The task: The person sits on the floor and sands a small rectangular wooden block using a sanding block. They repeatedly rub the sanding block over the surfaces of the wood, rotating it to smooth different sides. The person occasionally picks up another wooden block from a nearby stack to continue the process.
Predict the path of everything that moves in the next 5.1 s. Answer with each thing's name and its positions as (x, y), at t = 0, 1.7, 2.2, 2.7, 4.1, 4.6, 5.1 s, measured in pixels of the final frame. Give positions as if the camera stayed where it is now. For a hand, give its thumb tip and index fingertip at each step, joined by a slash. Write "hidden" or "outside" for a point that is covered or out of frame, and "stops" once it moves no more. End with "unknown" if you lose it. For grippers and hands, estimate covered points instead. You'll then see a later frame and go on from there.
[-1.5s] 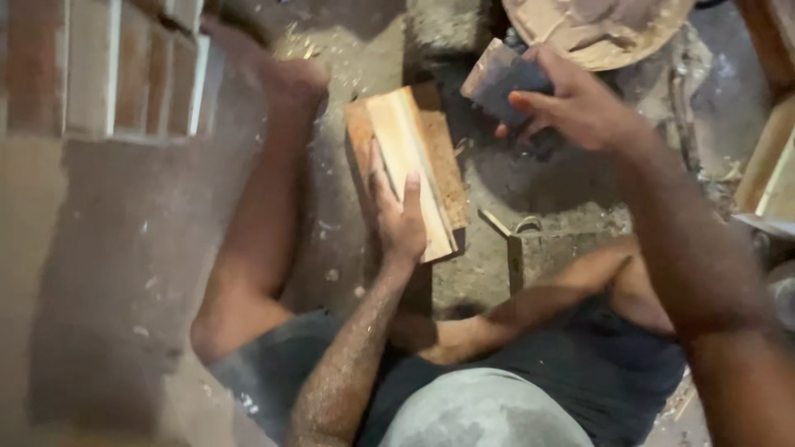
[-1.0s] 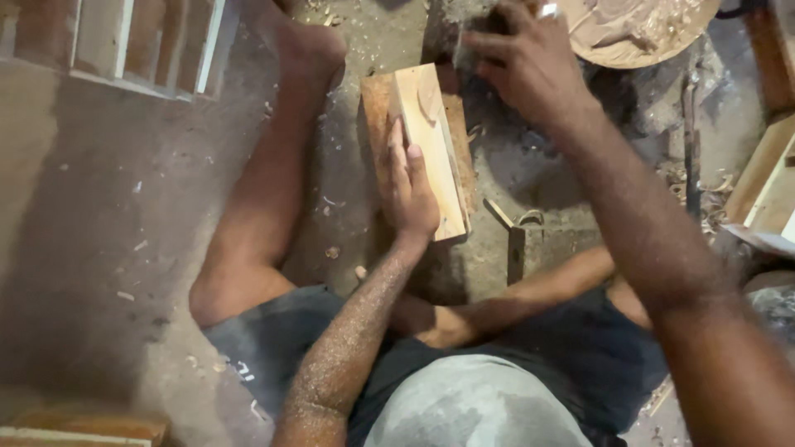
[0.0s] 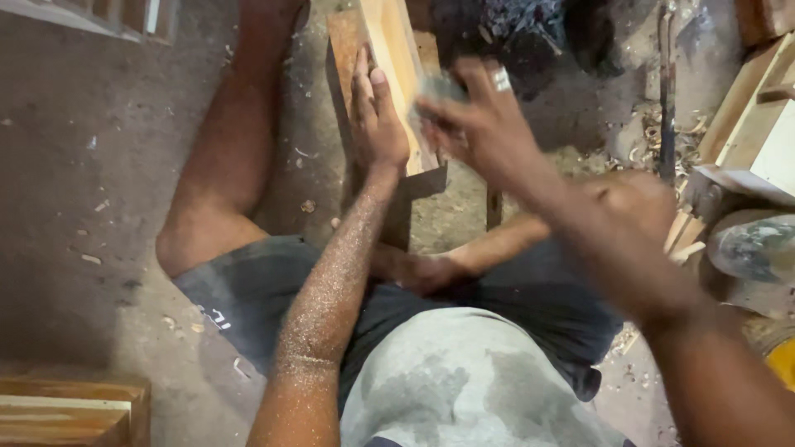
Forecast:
small wooden box: (395, 81) (394, 97) (396, 99) (401, 103) (400, 96) (410, 92) (398, 101)
flat metal scraper: (437, 97) hidden (472, 122) (475, 126) (490, 161) (488, 119) (489, 38)
left hand: (379, 77)/(364, 49) (376, 81)/(358, 53) (376, 79)/(356, 52) (376, 83)/(358, 56) (376, 70)/(363, 43) (387, 74)/(361, 54) (362, 63)/(334, 21)

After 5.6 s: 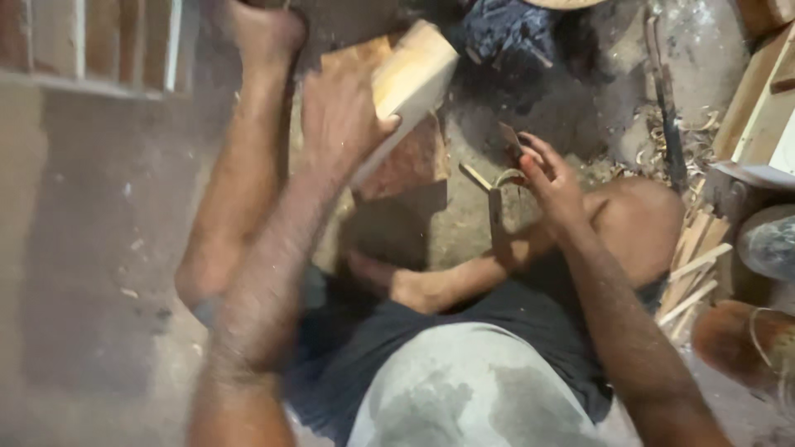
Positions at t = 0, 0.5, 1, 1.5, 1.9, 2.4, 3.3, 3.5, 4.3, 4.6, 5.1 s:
small wooden box: (400, 99) (388, 122) (387, 110) (383, 107) (356, 89) (371, 119) (388, 108) (384, 114) (386, 111) (405, 128) (410, 124)
flat metal scraper: (513, 142) (434, 79) (409, 64) (477, 129) outside outside (397, 49) (429, 202) (496, 157) (480, 102) (460, 23)
left hand: (398, 121)/(371, 76) (369, 104)/(366, 113) (360, 105)/(368, 109) (405, 75)/(322, 27) (374, 164)/(289, 139) (387, 202)/(351, 158) (370, 131)/(357, 104) (360, 125)/(351, 101) (401, 124)/(371, 100) (402, 131)/(380, 118) (409, 131)/(385, 113)
right hand: (525, 160)/(521, 137) (448, 117)/(445, 82) (403, 107)/(396, 87) (491, 149)/(484, 130) outside outside (401, 99)/(390, 69) (428, 221)/(410, 192) (514, 170)/(494, 160) (483, 141)/(480, 103) (463, 63)/(458, 34)

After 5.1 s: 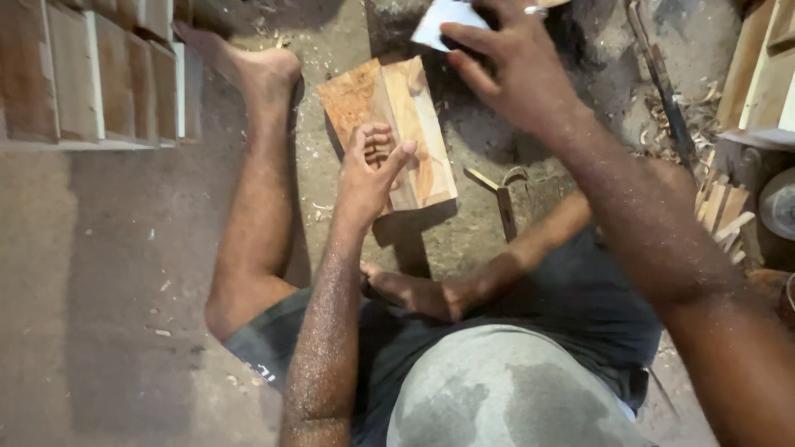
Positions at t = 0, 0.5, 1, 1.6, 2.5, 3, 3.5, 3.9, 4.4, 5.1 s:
small wooden box: (412, 134) (403, 124) (404, 124) (391, 138) (364, 170) (361, 137) (376, 140) (372, 128) (387, 136) (395, 138)
flat metal scraper: (450, 27) (459, 159) (457, 215) (513, 154) (466, 116) (462, 109) (371, 49) (420, 173) (501, 145) (421, 27)
left hand: (412, 142)/(386, 126) (406, 140)/(383, 125) (399, 133)/(377, 116) (413, 199)/(369, 185) (355, 215)/(332, 186) (380, 124)/(318, 122) (349, 131)/(337, 103) (342, 117)/(330, 87) (388, 144)/(378, 115) (382, 151)/(373, 137)
right hand: (457, 67)/(449, 38) (476, 194)/(456, 172) (454, 237)/(443, 205) (542, 170)/(515, 150) (490, 130)/(470, 119) (496, 107)/(462, 103) (393, 81)/(365, 59) (423, 206)/(397, 181) (510, 168)/(499, 139) (431, 58)/(423, 32)

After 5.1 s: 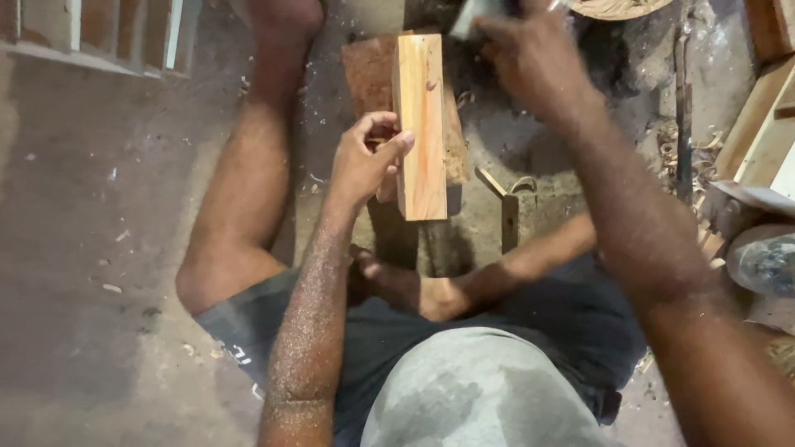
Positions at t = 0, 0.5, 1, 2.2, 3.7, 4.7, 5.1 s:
small wooden box: (421, 127) (422, 125) (397, 84) (412, 90) (420, 128) stops
flat metal scraper: (475, 19) (468, 237) outside outside (480, 30) (465, 161) (473, 79)
left hand: (408, 138)/(397, 122) (420, 100)/(386, 80) (411, 157)/(353, 113) (403, 133)/(384, 100) (417, 142)/(399, 116) (419, 137)/(400, 112) (416, 134)/(399, 109)
right hand: (478, 52)/(473, 24) (468, 261)/(455, 232) (592, 3)/outside (448, 19)/outside (485, 63)/(465, 38) (461, 196)/(456, 171) (492, 126)/(473, 103)

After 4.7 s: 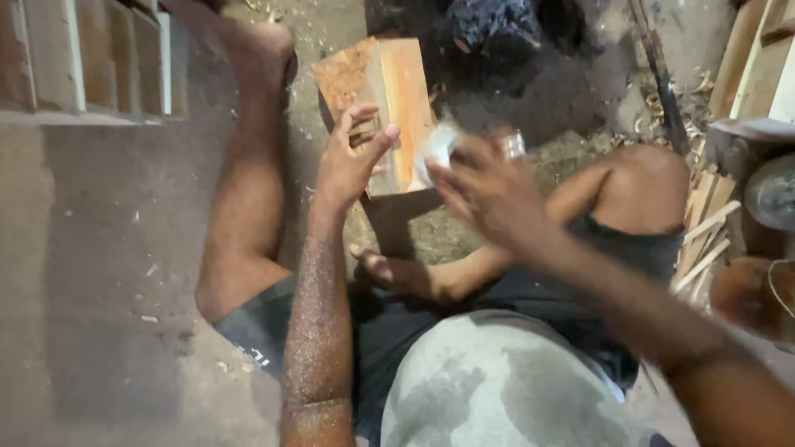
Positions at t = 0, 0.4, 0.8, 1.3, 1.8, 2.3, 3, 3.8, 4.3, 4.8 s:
small wooden box: (397, 117) (399, 118) (400, 111) (372, 124) (393, 149) (398, 129) (390, 135) (406, 127) (389, 107) (416, 134)
flat metal scraper: (441, 149) (438, 67) (450, 201) (510, 122) outside (468, 43) (412, 94) (410, 146) (466, 137) (522, 102)
left hand: (395, 131)/(376, 110) (391, 129)/(375, 107) (375, 123)/(364, 103) (347, 152)/(331, 135) (348, 147)/(350, 135) (357, 132)/(359, 118) (360, 132)/(359, 118) (362, 131)/(359, 121) (374, 142)/(372, 134) (468, 175)/(483, 185)
right hand: (443, 184)/(434, 160) (465, 110)/(442, 91) (453, 226)/(441, 202) (523, 128)/(529, 126) outside (488, 33)/(474, 35) (411, 112)/(400, 105) (397, 161)/(389, 153) (489, 161)/(478, 146) (532, 125)/(530, 97)

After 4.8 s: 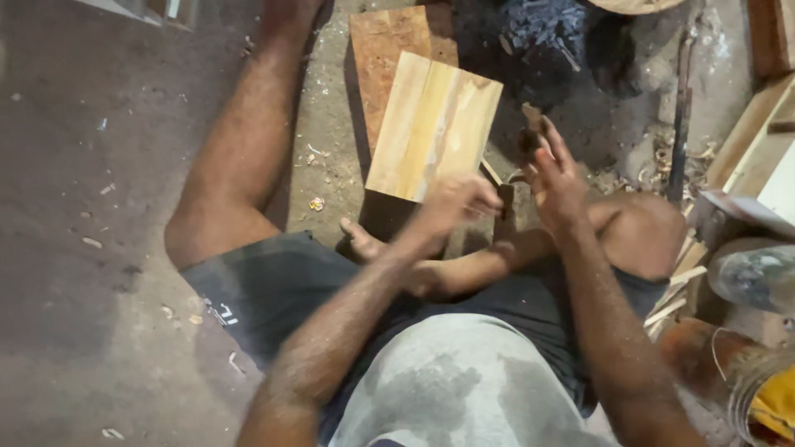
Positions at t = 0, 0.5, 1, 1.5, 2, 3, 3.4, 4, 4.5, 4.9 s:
small wooden box: (434, 132) (434, 132) (434, 132) (434, 132) (434, 132) (439, 117) (437, 120) outside (28, 402) hidden
flat metal scraper: (534, 127) (443, 56) (428, 120) (401, 174) (392, 206) (534, 104) (506, 123) (505, 134) (505, 144) (506, 165)
left hand: (469, 183)/(480, 195) (261, 89)/(283, 79) (269, 81)/(296, 74) (282, 81)/(302, 73) (285, 82)/(304, 72) (386, 100)/(381, 88) (393, 140)/(379, 101) outside (90, 286)/(32, 303) outside
right hand: (539, 150)/(542, 123) (434, 89)/(421, 72) (413, 141)/(402, 134) (407, 205)/(389, 191) (399, 211)/(390, 192) (566, 107)/(548, 110) (526, 108)/(495, 109) (544, 100)/(498, 109) (538, 147)/(494, 161) (533, 165)/(495, 163)

